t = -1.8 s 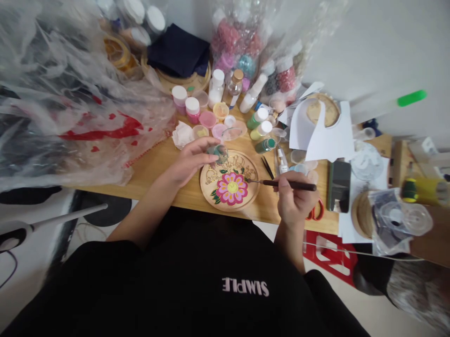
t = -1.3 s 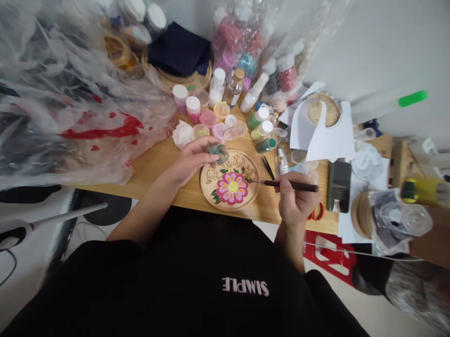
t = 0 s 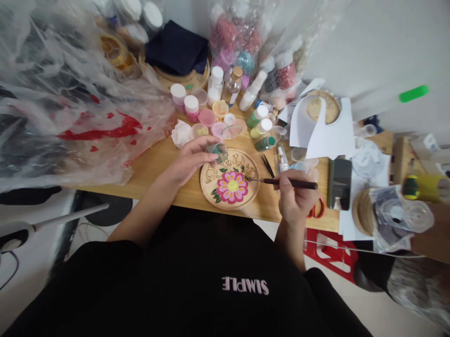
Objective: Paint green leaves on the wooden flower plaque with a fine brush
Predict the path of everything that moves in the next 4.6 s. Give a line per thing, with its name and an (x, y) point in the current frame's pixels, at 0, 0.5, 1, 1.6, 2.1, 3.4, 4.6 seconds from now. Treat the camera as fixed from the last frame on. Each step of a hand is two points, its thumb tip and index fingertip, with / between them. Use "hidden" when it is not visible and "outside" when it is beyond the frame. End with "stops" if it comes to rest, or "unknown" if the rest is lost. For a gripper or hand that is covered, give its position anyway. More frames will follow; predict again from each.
right hand: (281, 177)/(275, 182) (282, 177)/(276, 181) (282, 177)/(277, 180) (282, 176)/(276, 180) (291, 173)/(284, 177) (284, 171)/(277, 175) (284, 173)/(277, 177)

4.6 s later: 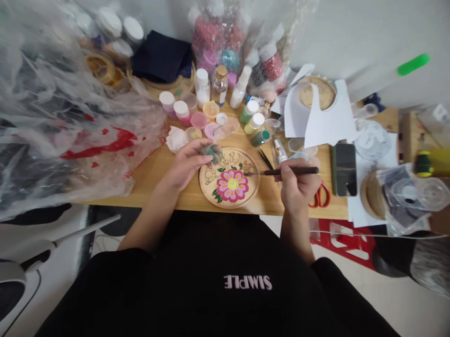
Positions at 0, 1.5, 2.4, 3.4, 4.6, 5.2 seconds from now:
dark-handled fine painting tool: (285, 171) (261, 163) (290, 173) (286, 179) stops
left hand: (213, 159)/(213, 144) (217, 178)/(217, 154) (217, 171)/(214, 150) stops
right hand: (281, 165)/(275, 170) (262, 158)/(257, 160) (297, 167)/(292, 172) (288, 174)/(281, 178) stops

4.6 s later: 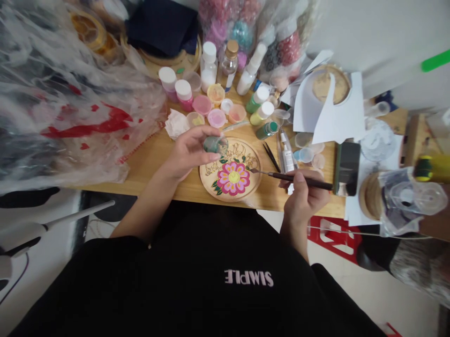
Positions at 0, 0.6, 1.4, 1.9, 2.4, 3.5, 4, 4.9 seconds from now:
dark-handled fine painting tool: (293, 179) (292, 178) (293, 182) (314, 173) (291, 154) (282, 182) (267, 169) (278, 171)
small clear cup of green paint: (216, 145) (215, 145) (215, 146) (209, 170) (200, 148) (210, 170) (212, 169) (216, 169)
round wooden flower plaque: (230, 169) (230, 169) (230, 169) (239, 163) (245, 175) stops
left hand: (222, 160)/(218, 137) (222, 160)/(218, 137) (221, 155)/(218, 135) (210, 176)/(210, 159) (200, 149)/(201, 141) (214, 190)/(214, 162) (217, 188)/(215, 161) (220, 183)/(219, 162)
right hand: (296, 173)/(290, 176) (295, 173)/(288, 176) (292, 176)/(287, 178) (328, 166)/(310, 171) (307, 152)/(289, 153) (279, 183)/(273, 176) (272, 160)/(259, 168) (279, 163)/(269, 166)

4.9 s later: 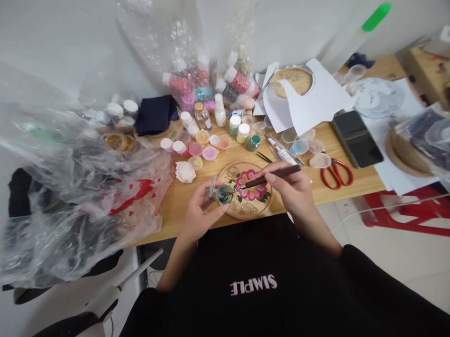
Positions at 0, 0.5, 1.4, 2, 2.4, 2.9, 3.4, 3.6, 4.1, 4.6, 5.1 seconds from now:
dark-handled fine painting tool: (267, 178) (267, 182) (270, 175) (265, 191) (269, 187) (266, 181) (274, 177) (278, 175) (286, 161) (275, 163) (276, 164)
small clear cup of green paint: (221, 194) (223, 195) (224, 195) (224, 195) (226, 196) (226, 196) (226, 194) (227, 192) (214, 184) stops
left hand: (229, 204)/(222, 188) (229, 208)/(220, 189) (230, 208)/(221, 189) (230, 210)/(224, 189) (232, 211)/(227, 189) (233, 210)/(227, 189) (233, 210)/(224, 189) (236, 207)/(226, 188) (220, 193)/(212, 177) stops
right hand: (263, 172)/(260, 176) (262, 179)/(258, 182) (266, 169)/(264, 174) (258, 194)/(253, 191) (261, 185)/(259, 186) (260, 175)/(259, 182) (269, 169)/(268, 176) (274, 165)/(273, 172) (284, 152)/(285, 161) (272, 156)/(272, 162) (273, 158)/(272, 163)

